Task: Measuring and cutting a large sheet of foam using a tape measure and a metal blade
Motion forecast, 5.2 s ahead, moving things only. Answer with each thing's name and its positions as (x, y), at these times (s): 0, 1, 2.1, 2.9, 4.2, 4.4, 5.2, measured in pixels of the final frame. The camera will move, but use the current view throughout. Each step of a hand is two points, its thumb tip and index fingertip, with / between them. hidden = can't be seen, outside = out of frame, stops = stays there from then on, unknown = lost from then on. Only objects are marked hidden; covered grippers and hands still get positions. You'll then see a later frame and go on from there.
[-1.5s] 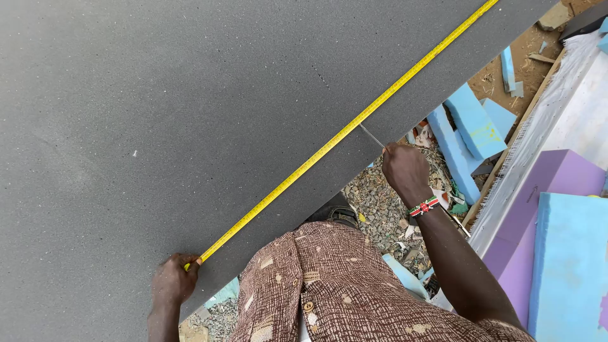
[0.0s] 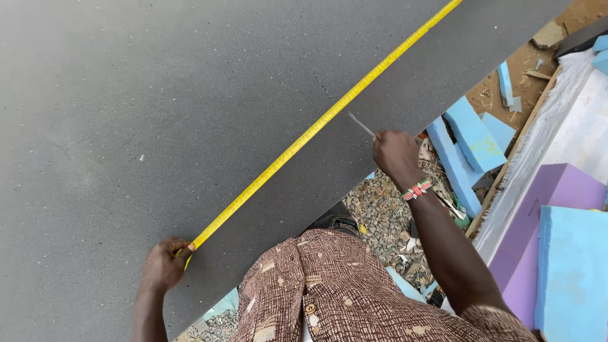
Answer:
yellow tape measure: (325, 120) (295, 116) (283, 75) (259, 34) (220, 6) (221, 7) (214, 14)
thin metal blade: (401, 161) (405, 159) (430, 201) (373, 143) outside outside outside
left hand: (192, 245)/(195, 248) (184, 238)/(187, 235) (190, 198)/(194, 197) (118, 172)/(123, 180) (43, 133)/(42, 135) stops
right hand: (382, 137)/(382, 155) (375, 141)/(378, 146) (404, 176)/(398, 176) (364, 140)/(364, 150) outside outside outside

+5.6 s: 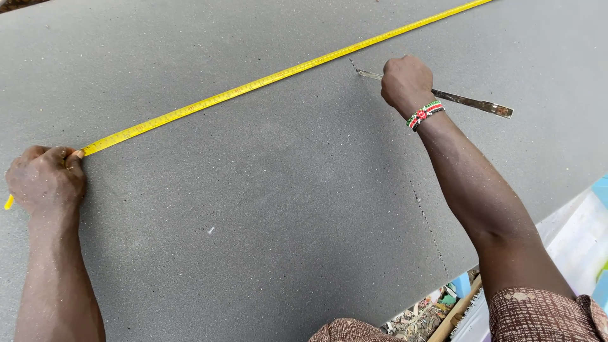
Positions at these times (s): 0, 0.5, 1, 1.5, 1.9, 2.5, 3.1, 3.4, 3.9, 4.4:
yellow tape measure: (280, 75) (265, 79) (251, 82) (243, 83) (240, 82) (308, 72) (353, 78) (387, 111) (346, 201) (334, 251)
thin metal blade: (434, 93) (453, 121) (472, 162) (483, 204) (492, 238) (470, 264) (556, 302) outside hidden hidden
large dark grey foam sheet: (266, 166) (266, 166) (266, 166) (266, 166) (266, 166) (274, 152) (288, 181) (281, 216) (234, 187) (234, 187)
left hand: (76, 149)/(69, 147) (71, 149)/(71, 147) (72, 149)/(75, 151) (71, 145)/(73, 150) (70, 140)/(70, 146) (93, 187)/(89, 183) (120, 251)/(125, 244) (102, 272)/(110, 263) (124, 291)/(138, 282) (159, 267)/(162, 264)
right hand: (399, 81)/(395, 87) (419, 106)/(415, 116) (431, 143)/(431, 150) (449, 179)/(446, 191) (447, 202)/(454, 219) (467, 248)/(460, 255) (514, 280)/(520, 264) outside outside (412, 334)/(409, 326)

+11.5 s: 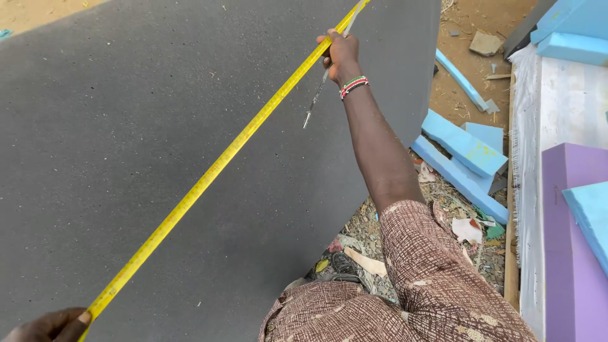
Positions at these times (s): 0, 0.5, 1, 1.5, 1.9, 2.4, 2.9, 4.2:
yellow tape measure: (233, 149) (198, 138) (175, 95) (163, 46) (196, 38) (206, 42) stops
thin metal blade: (327, 73) (301, 66) (305, 92) (335, 163) (299, 114) (261, 78) (262, 78) (238, 41)
right hand: (332, 30)/(332, 33) (297, 37)/(297, 39) (306, 59)/(293, 85) (331, 141)/(325, 145) (284, 87)/(286, 97) (237, 46)/(239, 56) (237, 48)/(238, 55) (213, 7)/(212, 15)

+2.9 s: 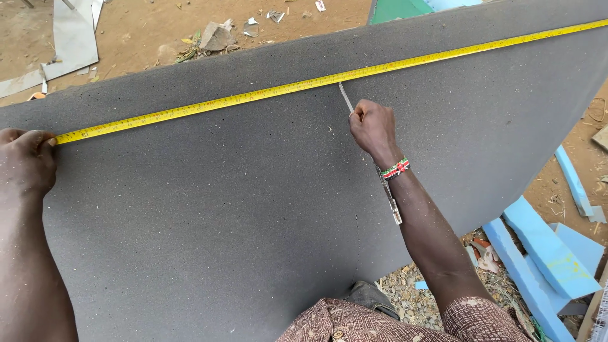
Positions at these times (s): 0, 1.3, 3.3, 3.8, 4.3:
yellow tape measure: (318, 82) (320, 84) hidden hidden (275, 140)
thin metal blade: (371, 152) (361, 109) (379, 217) (389, 271) (374, 240)
right hand: (358, 115)/(357, 124) (350, 70)/(347, 79) (364, 194)/(365, 198) (376, 241)/(376, 244) (381, 199)/(379, 207)

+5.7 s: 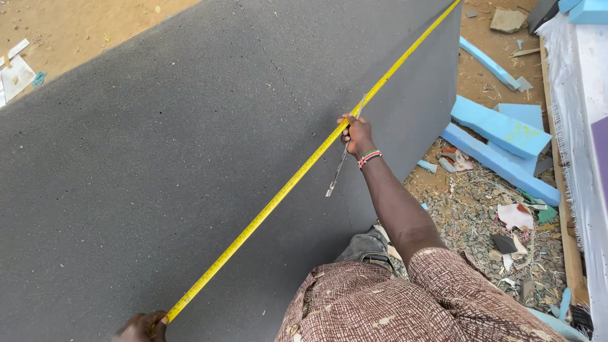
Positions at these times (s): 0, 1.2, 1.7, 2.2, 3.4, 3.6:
yellow tape measure: (313, 159) (288, 144) (292, 142) (289, 142) (273, 153) (268, 157)
thin metal blade: (347, 147) (351, 182) (338, 165) (336, 165) (353, 195) (380, 223)
left hand: (165, 316)/(167, 311) (118, 279)/(120, 274) (119, 279)/(121, 275) (117, 279)/(120, 275) (114, 278)/(116, 275) (112, 281)/(114, 276)
right hand: (349, 114)/(344, 116) (337, 161)/(342, 173) (325, 148)/(328, 160) (325, 149)/(326, 160) (341, 182)/(346, 191) (368, 208)/(371, 219)

